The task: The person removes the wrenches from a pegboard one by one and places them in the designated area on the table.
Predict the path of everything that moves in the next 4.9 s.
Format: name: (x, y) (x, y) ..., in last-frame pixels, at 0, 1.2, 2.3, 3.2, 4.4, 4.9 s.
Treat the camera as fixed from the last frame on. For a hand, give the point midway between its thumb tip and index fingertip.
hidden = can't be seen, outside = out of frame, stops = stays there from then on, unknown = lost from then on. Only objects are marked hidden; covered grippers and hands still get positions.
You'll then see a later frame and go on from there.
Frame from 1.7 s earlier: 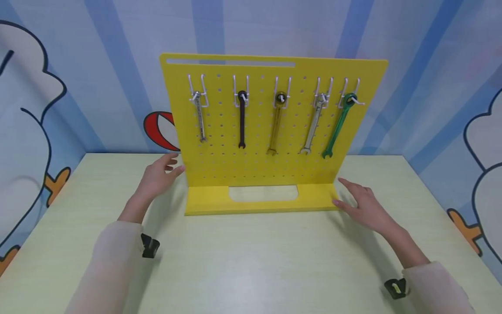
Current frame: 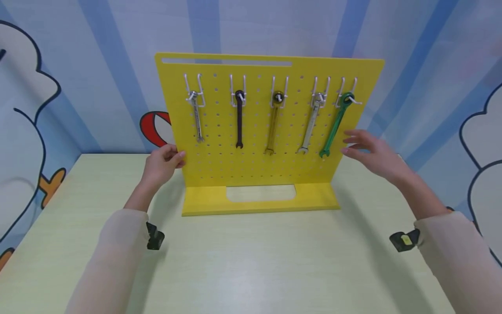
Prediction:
green wrench: (336, 126) (338, 129) (344, 139) (352, 143) (315, 175) (295, 191)
right hand: (335, 142) (330, 129) (336, 135) (344, 139) (311, 168) (292, 181)

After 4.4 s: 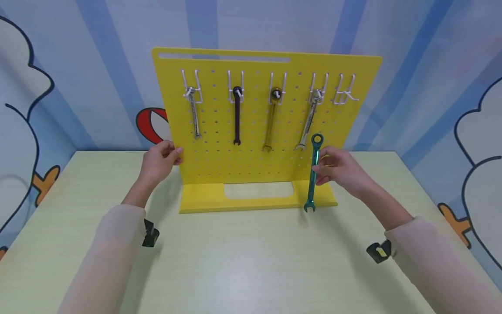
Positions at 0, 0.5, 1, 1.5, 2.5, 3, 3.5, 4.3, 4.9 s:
green wrench: (313, 173) (293, 188) (278, 200) (265, 206) (232, 222) (218, 237) (211, 250) (208, 252) (206, 253)
right hand: (309, 165) (290, 178) (276, 188) (264, 193) (234, 207) (221, 221) (215, 231) (213, 233) (214, 229)

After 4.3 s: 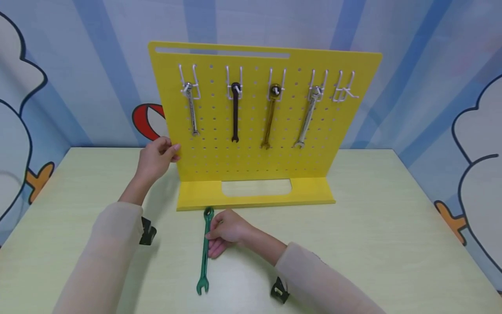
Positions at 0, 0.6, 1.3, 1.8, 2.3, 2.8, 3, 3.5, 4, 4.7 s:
right hand: (210, 231) (212, 227) (220, 218) (226, 211) (234, 201) (242, 192) (247, 187) (259, 176) (272, 164) (292, 149)

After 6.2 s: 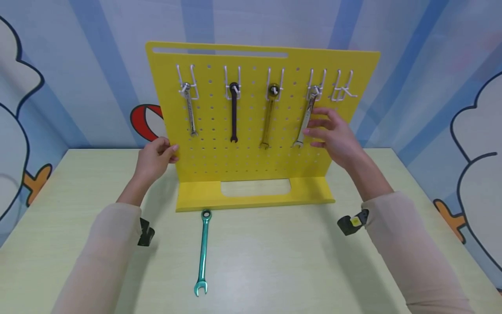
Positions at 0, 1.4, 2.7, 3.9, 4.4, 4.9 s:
large silver wrench: (307, 117) (307, 125) (310, 130) (307, 135) (291, 153) (275, 176)
right hand: (302, 124) (303, 125) (306, 128) (302, 134) (288, 150) (273, 170)

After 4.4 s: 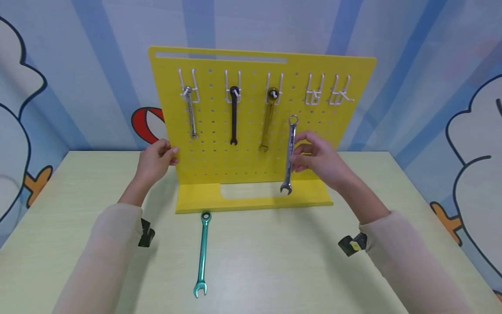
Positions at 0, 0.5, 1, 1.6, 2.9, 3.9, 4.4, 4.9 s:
large silver wrench: (290, 155) (274, 178) (261, 194) (247, 213) (228, 241) (225, 248) stops
right hand: (287, 152) (272, 172) (260, 186) (247, 203) (230, 229) (228, 232) (233, 226) (237, 217)

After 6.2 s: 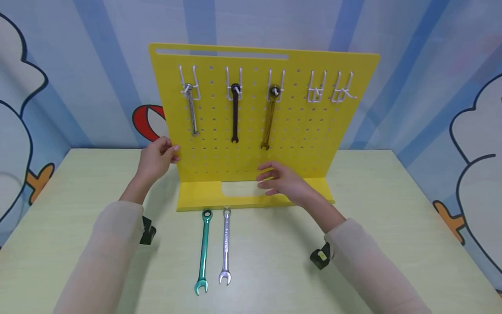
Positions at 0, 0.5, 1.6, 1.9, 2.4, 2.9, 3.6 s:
right hand: (258, 175) (268, 151) (269, 130) stops

